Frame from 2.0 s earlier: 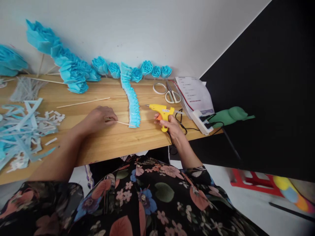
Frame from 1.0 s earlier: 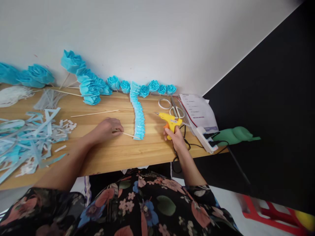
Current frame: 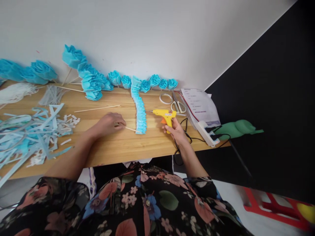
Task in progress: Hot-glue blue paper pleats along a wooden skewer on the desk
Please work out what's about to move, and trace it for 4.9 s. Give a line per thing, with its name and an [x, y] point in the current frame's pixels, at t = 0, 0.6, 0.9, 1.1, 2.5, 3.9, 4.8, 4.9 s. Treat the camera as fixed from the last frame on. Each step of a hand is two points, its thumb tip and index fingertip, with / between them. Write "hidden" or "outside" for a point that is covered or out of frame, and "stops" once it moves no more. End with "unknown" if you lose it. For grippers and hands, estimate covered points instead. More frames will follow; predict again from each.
yellow hot glue gun: [166, 115] [168, 117] [170, 123] [167, 129] [161, 137] [161, 136] [157, 140] [157, 140]
right hand: [163, 125]/[164, 115] [165, 126]/[167, 122] [168, 131]/[167, 129] [164, 138]/[163, 132] [158, 143]/[157, 144] [160, 141]/[157, 145] [153, 145]/[152, 144] [154, 145]/[152, 142]

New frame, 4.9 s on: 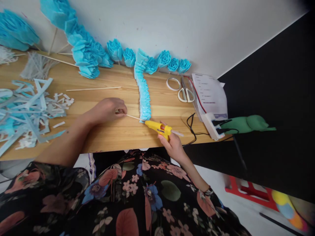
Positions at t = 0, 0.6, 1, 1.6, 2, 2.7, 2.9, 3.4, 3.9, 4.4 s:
yellow hot glue gun: [160, 129] [163, 130] [183, 114] [173, 86] stops
right hand: [156, 135]/[154, 130] [160, 136]/[157, 130] [179, 115]/[175, 119] [172, 82]/[170, 89] [175, 82]/[172, 89] [175, 82]/[171, 89] [176, 81]/[171, 88] [175, 82]/[170, 87] [176, 81]/[170, 87] [171, 83]/[170, 89]

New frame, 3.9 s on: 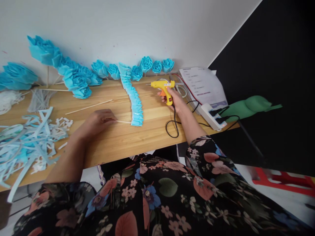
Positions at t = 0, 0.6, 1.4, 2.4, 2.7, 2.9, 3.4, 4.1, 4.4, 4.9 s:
yellow hot glue gun: [164, 87] [162, 88] [160, 98] [160, 98] [160, 98] [160, 98] [160, 98] [163, 96] [172, 75] [177, 73]
right hand: [163, 82]/[159, 88] [159, 85]/[159, 90] [169, 88]/[168, 99] [166, 84]/[163, 83] [173, 92]/[168, 89] [169, 106]/[164, 101] [169, 109]/[166, 104] [164, 106]/[166, 104] [168, 94]/[172, 89] [166, 89]/[166, 82]

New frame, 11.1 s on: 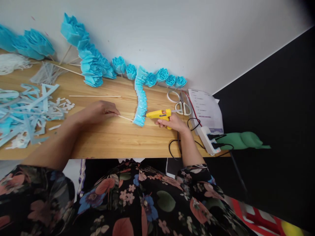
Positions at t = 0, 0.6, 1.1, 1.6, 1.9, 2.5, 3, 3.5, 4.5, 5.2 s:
yellow hot glue gun: [161, 115] [162, 112] [161, 113] [164, 109] [163, 110] [160, 112] [163, 108] [169, 104] [159, 107] [156, 108]
right hand: [155, 121]/[157, 123] [156, 118]/[157, 118] [155, 119]/[156, 120] [158, 115]/[158, 115] [156, 115]/[157, 115] [154, 117]/[154, 117] [157, 113]/[157, 113] [161, 104]/[162, 107] [157, 114]/[160, 115] [153, 115]/[157, 115]

